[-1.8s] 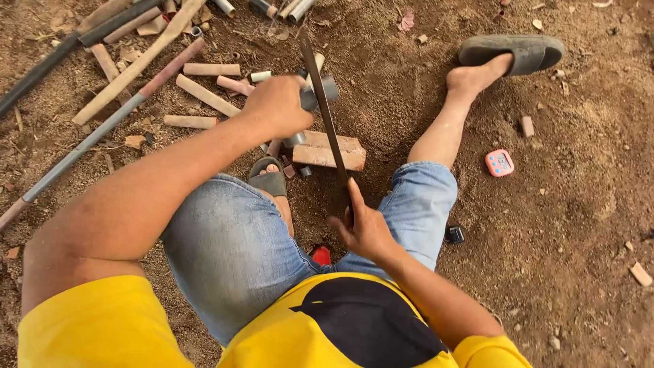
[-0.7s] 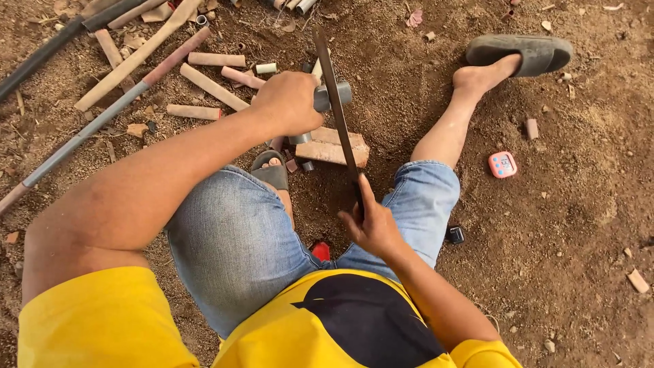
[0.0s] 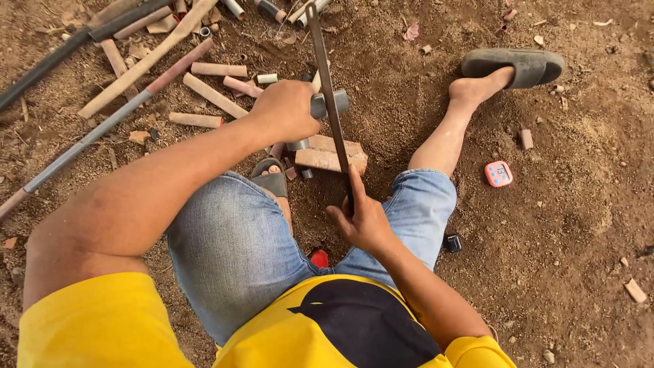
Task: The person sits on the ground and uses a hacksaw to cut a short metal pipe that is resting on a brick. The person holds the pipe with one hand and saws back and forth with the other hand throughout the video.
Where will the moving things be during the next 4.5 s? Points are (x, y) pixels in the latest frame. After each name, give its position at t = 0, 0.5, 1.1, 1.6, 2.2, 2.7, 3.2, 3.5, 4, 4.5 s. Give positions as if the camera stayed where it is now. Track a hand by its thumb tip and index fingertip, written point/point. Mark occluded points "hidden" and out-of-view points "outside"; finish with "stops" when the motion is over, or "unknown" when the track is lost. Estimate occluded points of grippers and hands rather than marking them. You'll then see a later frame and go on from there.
hacksaw with black handle: (331, 106) (324, 118) (326, 126) (332, 133) (333, 113) (336, 119) stops
right hand: (331, 211)/(356, 164) (327, 212)/(350, 165) (333, 219)/(353, 175) (334, 225)/(354, 181) (347, 208)/(354, 171) (351, 208)/(356, 168) (340, 210)/(357, 167) (344, 219)/(363, 174) (340, 220)/(363, 176) (336, 221)/(360, 174)

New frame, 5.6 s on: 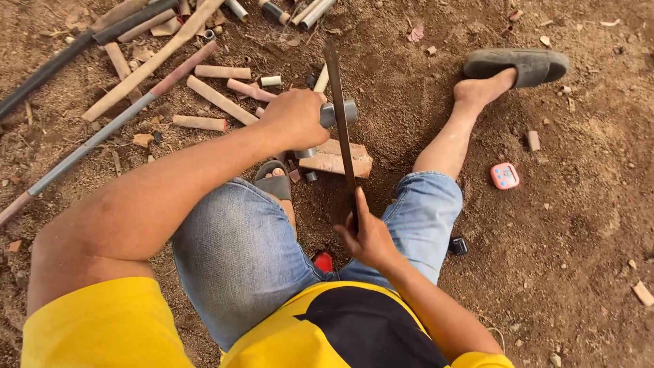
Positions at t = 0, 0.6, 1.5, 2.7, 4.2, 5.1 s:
hacksaw with black handle: (342, 131) (341, 111) (341, 130) (342, 117) (341, 119) (338, 139)
right hand: (337, 230)/(363, 187) (332, 214)/(358, 168) (335, 231)/(361, 188) (332, 218)/(361, 173) (332, 216)/(361, 168) (332, 235)/(357, 190)

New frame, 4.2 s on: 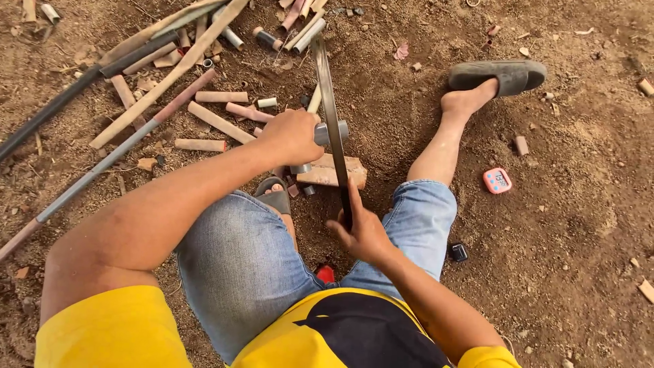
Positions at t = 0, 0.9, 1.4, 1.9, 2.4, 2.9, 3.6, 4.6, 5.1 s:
hacksaw with black handle: (333, 131) (332, 151) (334, 146) (335, 155) (336, 160) (335, 152) (332, 123) (331, 115) (355, 145)
right hand: (330, 225)/(355, 177) (331, 244)/(353, 198) (332, 237)/(354, 192) (334, 240)/(357, 196) (336, 242)/(357, 199) (333, 239)/(355, 195) (328, 220)/(353, 174) (327, 218)/(353, 172) (360, 227)/(377, 194)

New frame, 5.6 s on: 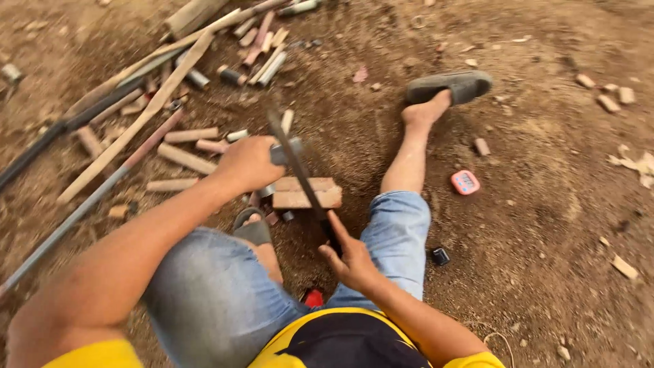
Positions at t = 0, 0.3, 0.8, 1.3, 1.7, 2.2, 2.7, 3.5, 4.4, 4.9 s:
hacksaw with black handle: (302, 179) (297, 179) (290, 161) (294, 162) (291, 148) (290, 150) (292, 150) (298, 167) stops
right hand: (323, 249)/(330, 211) (328, 250)/(327, 214) (322, 242)/(322, 201) (325, 239)/(316, 209) (324, 227)/(317, 204) (323, 227)/(316, 208) (323, 226)/(314, 209) (324, 243)/(318, 223) (323, 247)/(315, 229) (324, 247)/(313, 230)

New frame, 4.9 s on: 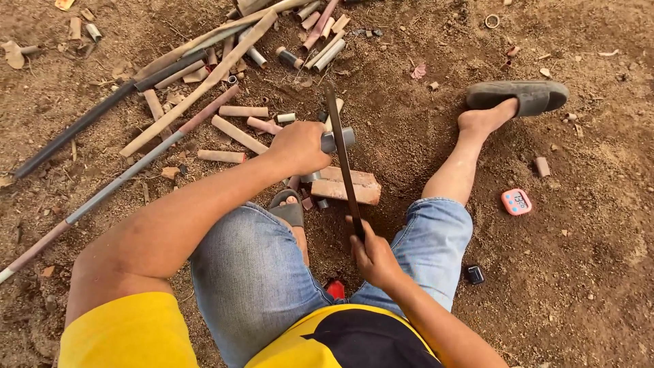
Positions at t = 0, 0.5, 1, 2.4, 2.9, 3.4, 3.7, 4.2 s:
hacksaw with black handle: (343, 158) (344, 159) (343, 162) (340, 143) (340, 143) (338, 162) (326, 185) (335, 193)
gray pipe with fitting: (323, 147) (323, 147) (323, 148) (323, 145) (322, 145) (320, 150) (299, 156) (195, 167)
left hand: (319, 157)/(318, 146) (322, 157)/(319, 146) (322, 158)/(317, 148) (322, 155)/(318, 144) (323, 154)/(318, 142) (323, 159)/(316, 145) (306, 166)/(297, 155) (212, 168)/(199, 168)
right hand: (355, 238)/(347, 220) (355, 239)/(346, 222) (353, 239)/(345, 223) (350, 223)/(340, 208) (349, 223)/(337, 211) (349, 236)/(338, 225) (350, 249)/(341, 240) (359, 249)/(353, 239)

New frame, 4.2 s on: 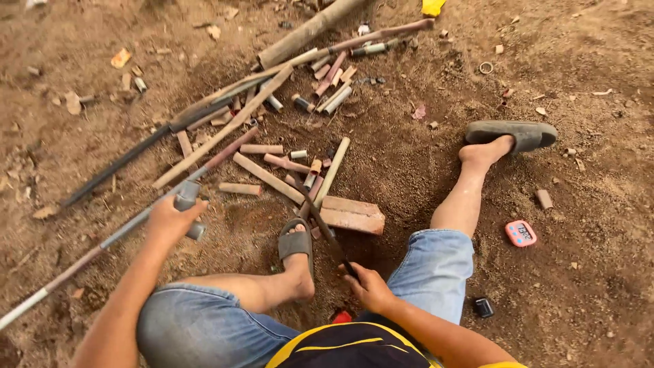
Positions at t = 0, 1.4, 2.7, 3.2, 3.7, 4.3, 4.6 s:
hacksaw with black handle: (322, 225) (336, 219) (302, 227) (327, 223) (361, 222) (366, 211) (338, 210)
gray pipe with fitting: (188, 206) (191, 197) (193, 197) (283, 194) (309, 185) (301, 174) (275, 185)
left hand: (203, 206)/(193, 207) (193, 187)/(187, 172) (173, 180)/(192, 182) (294, 196)/(286, 187) (319, 195)/(317, 176) (314, 181)/(306, 167) (288, 190)/(281, 183)
right hand: (347, 280)/(341, 270) (352, 280)/(347, 266) (334, 299)/(326, 305) (352, 279)/(347, 260) (369, 285)/(368, 266) (368, 271)/(372, 253) (351, 266)/(350, 249)

